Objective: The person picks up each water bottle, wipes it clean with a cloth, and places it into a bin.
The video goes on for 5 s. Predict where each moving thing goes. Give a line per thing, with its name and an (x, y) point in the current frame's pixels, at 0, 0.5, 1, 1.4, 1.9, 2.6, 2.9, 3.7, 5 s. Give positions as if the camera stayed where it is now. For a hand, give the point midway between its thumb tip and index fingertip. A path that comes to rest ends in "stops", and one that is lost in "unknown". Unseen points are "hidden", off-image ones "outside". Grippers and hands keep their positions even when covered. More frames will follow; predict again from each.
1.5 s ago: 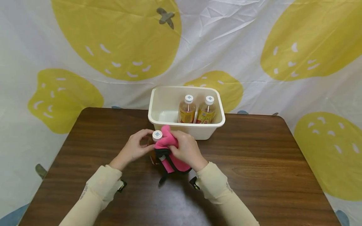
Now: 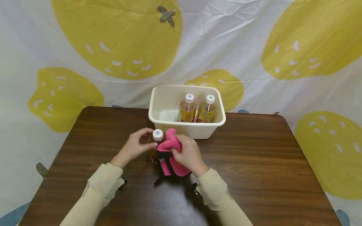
pink cloth with black trim: (172, 156) (171, 153) (175, 169) (173, 160) (171, 152) (175, 169) (176, 168) (179, 158) (171, 155)
right hand: (174, 142) (175, 142) (179, 156) (176, 146) (173, 140) (177, 152) (177, 154) (180, 145) (173, 141)

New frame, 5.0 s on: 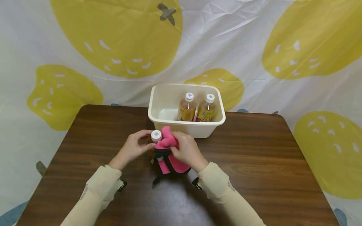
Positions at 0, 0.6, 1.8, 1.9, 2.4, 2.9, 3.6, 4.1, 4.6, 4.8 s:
pink cloth with black trim: (170, 154) (174, 169) (171, 157) (172, 161) (175, 171) (169, 153) (173, 161) (174, 170) (178, 167) (180, 160)
right hand: (173, 140) (176, 154) (176, 147) (177, 151) (177, 157) (172, 142) (177, 151) (177, 156) (180, 153) (182, 147)

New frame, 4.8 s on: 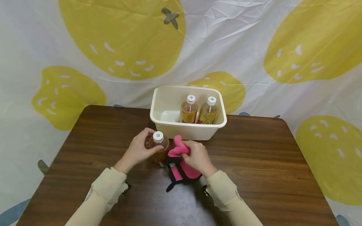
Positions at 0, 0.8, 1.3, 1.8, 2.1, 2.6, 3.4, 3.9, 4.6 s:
pink cloth with black trim: (182, 161) (169, 154) (169, 153) (172, 158) (174, 170) (174, 163) (171, 156) (177, 172) (171, 153)
right hand: (183, 148) (170, 139) (173, 142) (177, 149) (177, 155) (177, 151) (175, 143) (178, 157) (173, 141)

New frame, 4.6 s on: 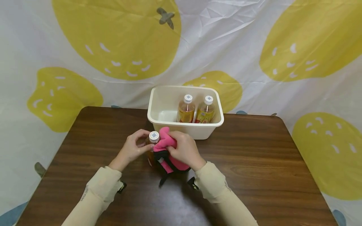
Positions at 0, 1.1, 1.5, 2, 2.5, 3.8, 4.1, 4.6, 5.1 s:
pink cloth with black trim: (169, 153) (173, 172) (174, 173) (192, 170) (219, 175) (224, 179) stops
right hand: (170, 141) (175, 157) (176, 158) (193, 156) (215, 162) (213, 166) (213, 167) (217, 158) (224, 136)

